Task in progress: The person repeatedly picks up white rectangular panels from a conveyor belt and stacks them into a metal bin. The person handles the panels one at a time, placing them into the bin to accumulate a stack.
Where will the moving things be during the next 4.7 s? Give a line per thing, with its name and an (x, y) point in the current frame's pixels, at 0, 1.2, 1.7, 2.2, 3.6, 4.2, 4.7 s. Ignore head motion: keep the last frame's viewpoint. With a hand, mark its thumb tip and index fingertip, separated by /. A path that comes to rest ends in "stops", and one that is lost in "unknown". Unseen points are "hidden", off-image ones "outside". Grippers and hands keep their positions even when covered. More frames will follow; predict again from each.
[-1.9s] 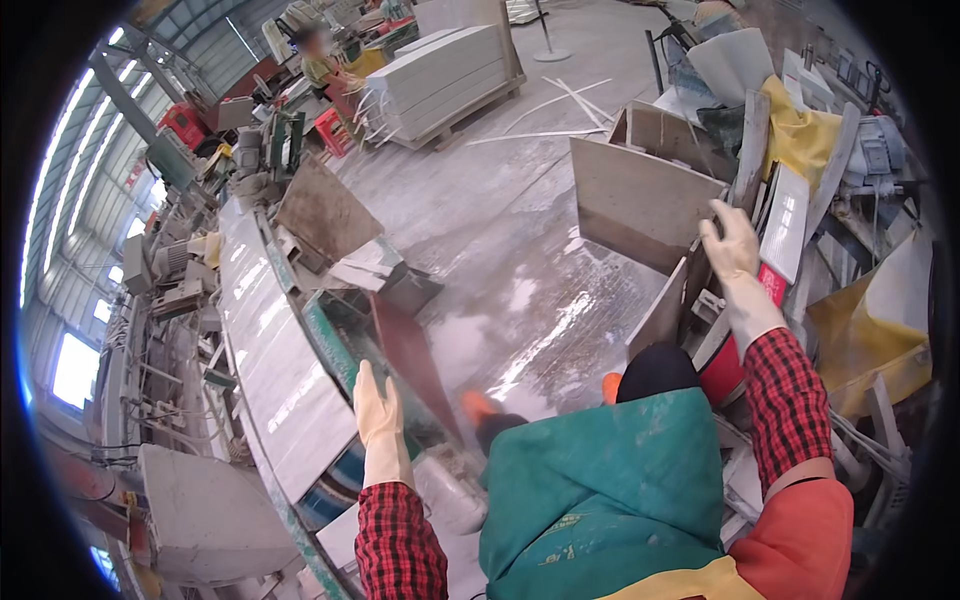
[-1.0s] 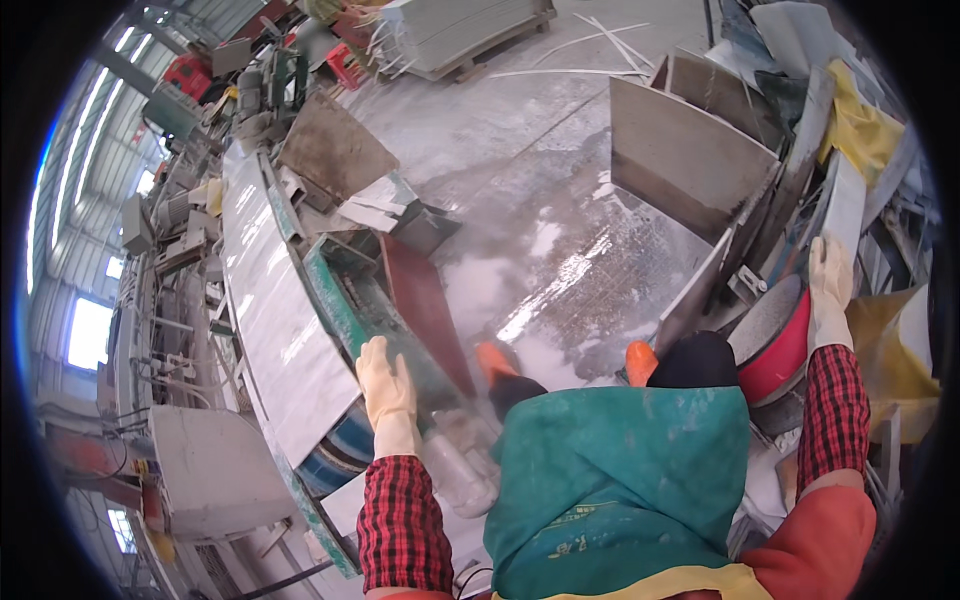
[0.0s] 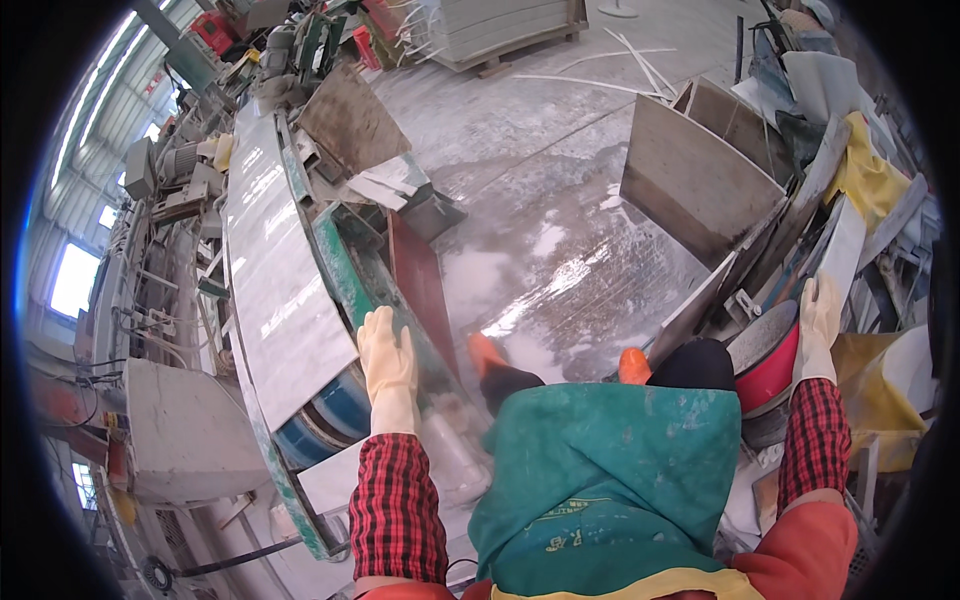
white rectangular stone panel: (838, 258) (836, 267) (832, 268) (794, 219) (508, 232) (321, 405) (316, 390)
left hand: (402, 330)/(388, 310) (408, 327)/(393, 308) (409, 324)/(393, 307) (409, 323)/(393, 304) (482, 244)/(486, 235) (312, 423)/(320, 408) (315, 402)/(319, 392)
right hand: (813, 282)/(823, 273) (808, 292)/(819, 283) (798, 304)/(826, 288) (797, 214)/(801, 214) (623, 268)/(633, 222) (620, 262)/(621, 240) (622, 265)/(622, 244)

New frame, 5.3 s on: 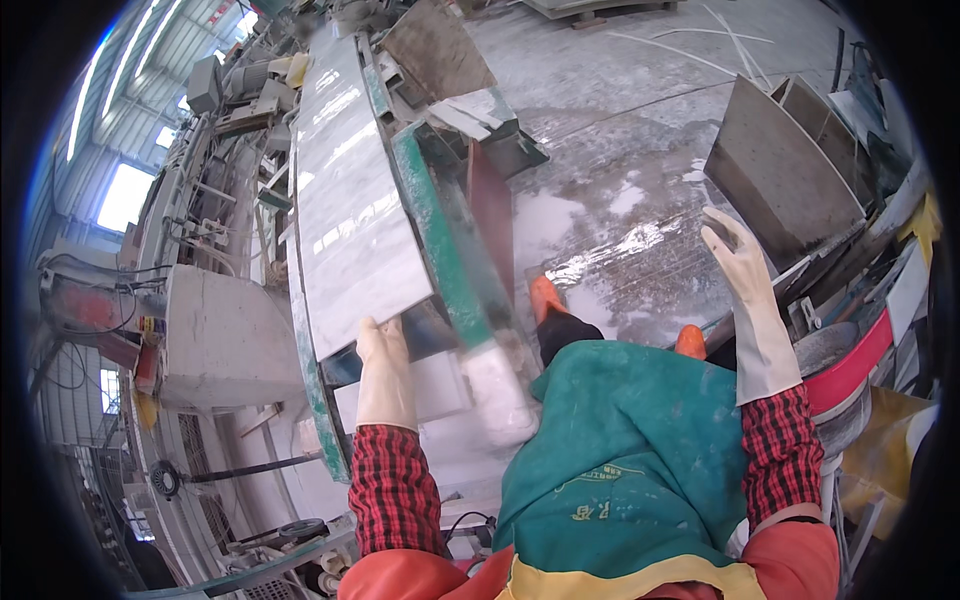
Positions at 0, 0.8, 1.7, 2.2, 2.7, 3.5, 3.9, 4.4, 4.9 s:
white rectangular stone panel: (370, 304) (376, 290) (372, 282) stops
white rectangular stone panel: (906, 292) (906, 292) (909, 298) (906, 294) (905, 297) (903, 300) (900, 302) (898, 305) (895, 310)
left hand: (363, 313)/(371, 306) (364, 298)/(374, 318) (469, 246)/(447, 221) (469, 249)/(449, 221) (473, 249)/(451, 221) (477, 249)/(455, 220) stops
right hand: (707, 232)/(708, 211) (821, 242)/(831, 226) (882, 307)/(895, 310) (880, 309)/(893, 310) (877, 313)/(891, 313) (873, 319)/(886, 318) (870, 321)/(883, 322) (867, 326)/(880, 326) (864, 331)/(876, 330)

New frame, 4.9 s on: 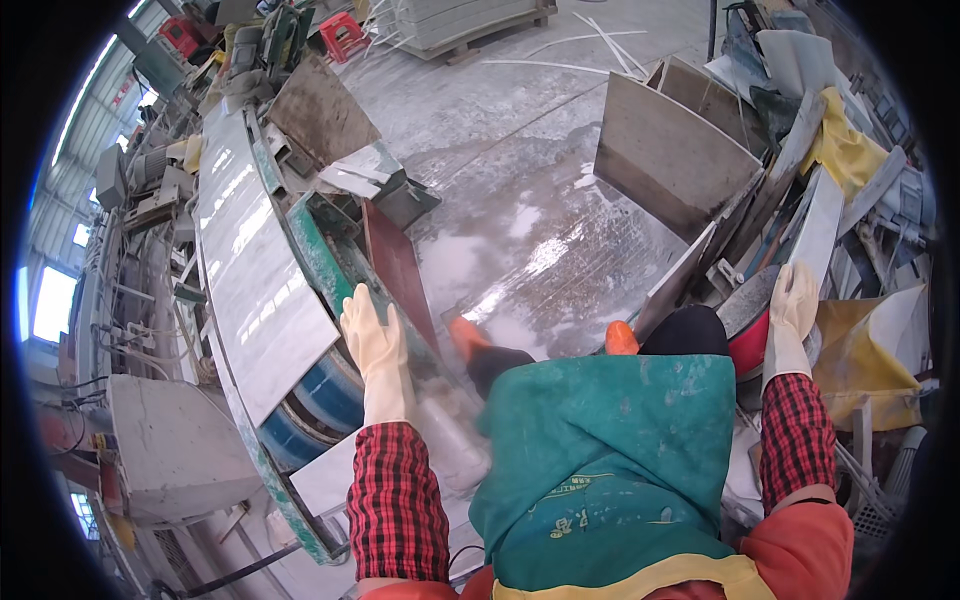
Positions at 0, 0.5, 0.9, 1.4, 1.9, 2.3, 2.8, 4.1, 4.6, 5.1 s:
white rectangular stone panel: (814, 237) (813, 241) (816, 238) (763, 189) (617, 210) (599, 216) (561, 204) (307, 379) (306, 378) (303, 371)
left hand: (389, 308)/(362, 284) (391, 306)/(363, 283) (394, 304)/(367, 285) (392, 305)/(371, 287) (389, 311)/(367, 292) (502, 259)/(497, 255) (547, 202)/(549, 204) (294, 401)/(298, 390) (292, 397)/(299, 389) (289, 395)/(303, 396)
right hand: (789, 268)/(800, 262) (784, 274)/(797, 266) (781, 280)/(808, 265) (766, 201)/(766, 178) (631, 230)/(627, 209) (602, 253)/(602, 234) (607, 283)/(598, 230) (605, 236)/(606, 211) (609, 236)/(607, 215) (604, 242)/(603, 222)

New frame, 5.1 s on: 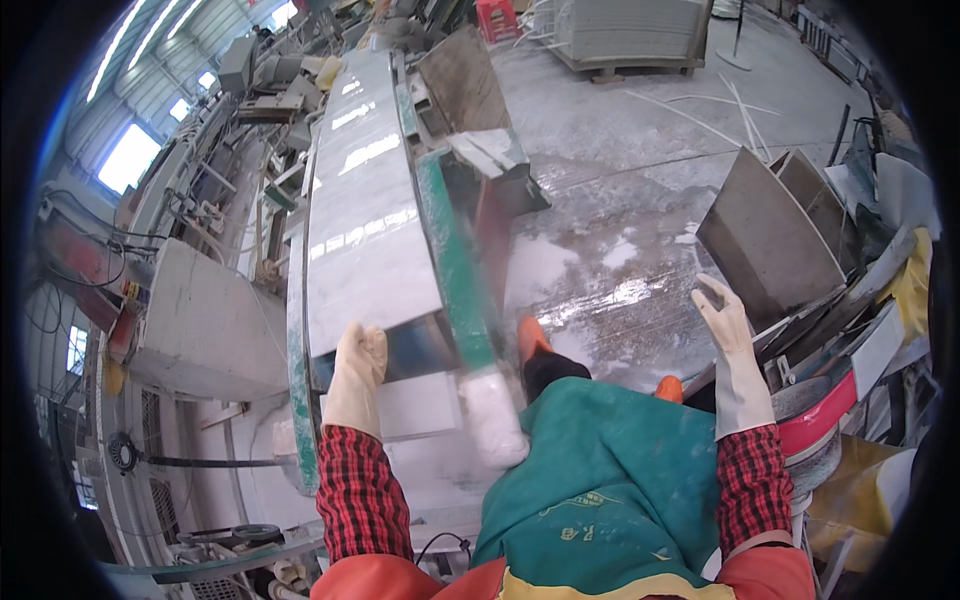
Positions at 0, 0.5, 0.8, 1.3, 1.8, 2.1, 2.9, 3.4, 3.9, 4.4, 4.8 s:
white rectangular stone panel: (878, 348) (878, 348) (876, 343) (879, 342) (877, 342) (876, 346) (870, 349) (872, 354) (870, 353) (866, 360) (864, 366)
left hand: (350, 323)/(363, 330) (429, 299)/(411, 278) (498, 293)/(487, 258) (478, 284)/(464, 257) (483, 286)/(466, 256) (484, 287)/(468, 258) (487, 285)/(471, 255) (489, 284)/(472, 256) stops
right hand: (694, 294)/(698, 277) (838, 319)/(853, 308) (847, 353)/(857, 352) (853, 354)/(865, 353) (849, 356)/(862, 355) (848, 357)/(860, 358) (843, 362)/(856, 363) (840, 367)/(852, 366) (838, 369)/(847, 367) (830, 373)/(846, 371) (817, 387)/(848, 386)

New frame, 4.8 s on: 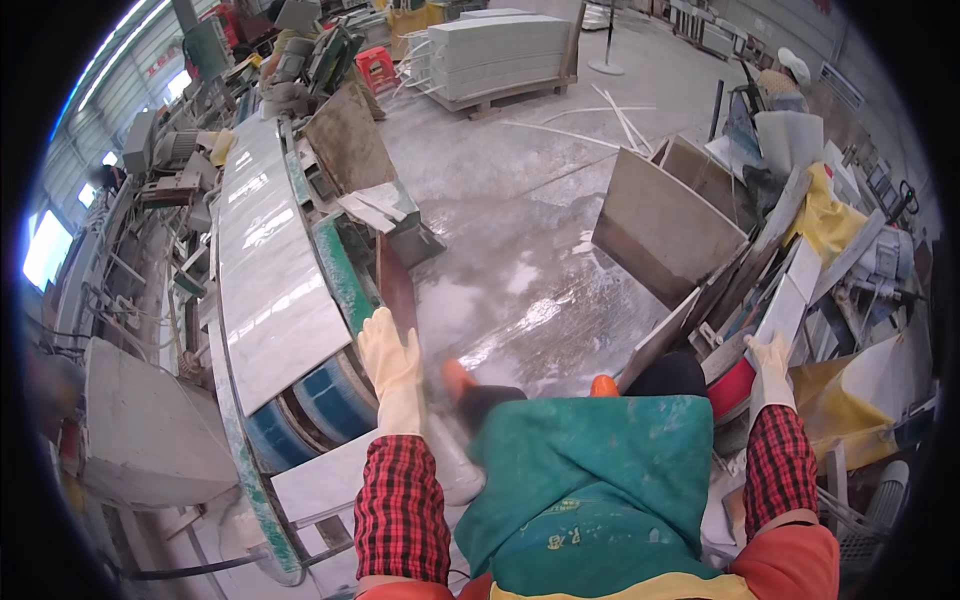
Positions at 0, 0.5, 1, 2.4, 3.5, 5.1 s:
white rectangular stone panel: (787, 304) (785, 325) (668, 258) (410, 271) (306, 407) (299, 384)
left hand: (409, 332)/(388, 313) (414, 334)/(396, 320) (409, 337)/(392, 318) (380, 290)/(386, 276) (301, 423)/(296, 416) (296, 396)/(288, 394)
right hand: (747, 340)/(778, 327) (791, 304)/(791, 300) (683, 247)/(676, 255) (608, 295)/(614, 259) (407, 357)/(399, 333) (361, 338)/(354, 326)

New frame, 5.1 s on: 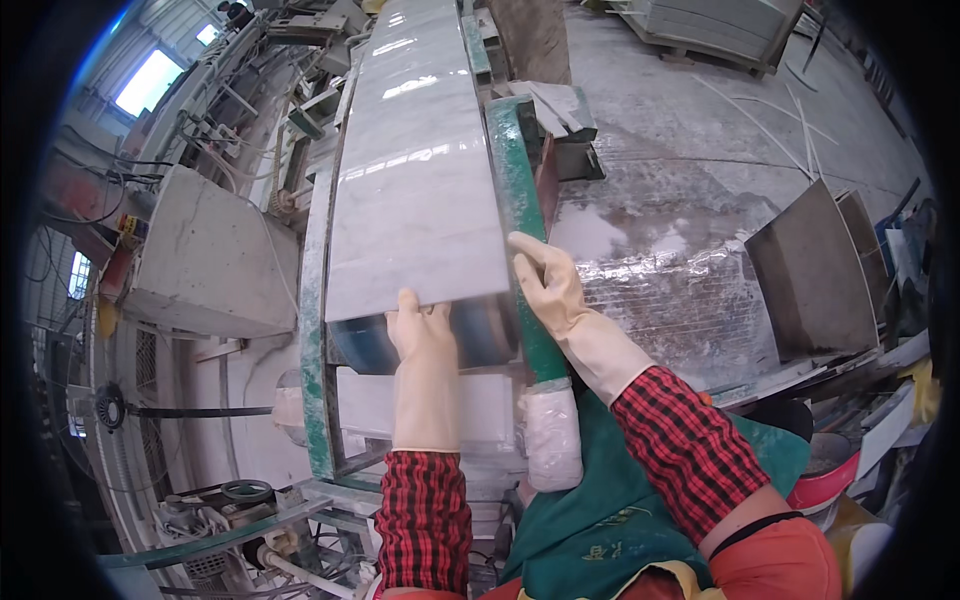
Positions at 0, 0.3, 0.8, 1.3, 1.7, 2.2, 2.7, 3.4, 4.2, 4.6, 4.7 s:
white rectangular stone panel: (418, 279) (416, 276) (418, 270) (416, 268) (414, 270) (408, 266) (417, 256) (408, 253) stops
white rectangular stone panel: (881, 439) (881, 439) (881, 439) (881, 439) (881, 439) (881, 439) (881, 439) (869, 446) (889, 399) (767, 256) (729, 248)
left hand: (409, 290)/(399, 281) (410, 287)/(401, 279) (409, 280)/(402, 277) (413, 280)/(426, 288) (404, 280)/(403, 299) (387, 279)/(407, 282) (433, 283)/(442, 308) (519, 263)/(532, 273) (617, 277)/(610, 261) (743, 264)/(746, 264) (728, 247)/(731, 243)
right hand: (521, 257)/(516, 237) (515, 269)/(511, 251) (503, 284)/(510, 269) (501, 281)/(512, 268) (502, 278)/(516, 268) (488, 277)/(505, 267) (503, 274)/(517, 228) (855, 431)/(867, 445) (881, 394)/(886, 379) (780, 344)/(786, 267) (755, 339)/(755, 263)

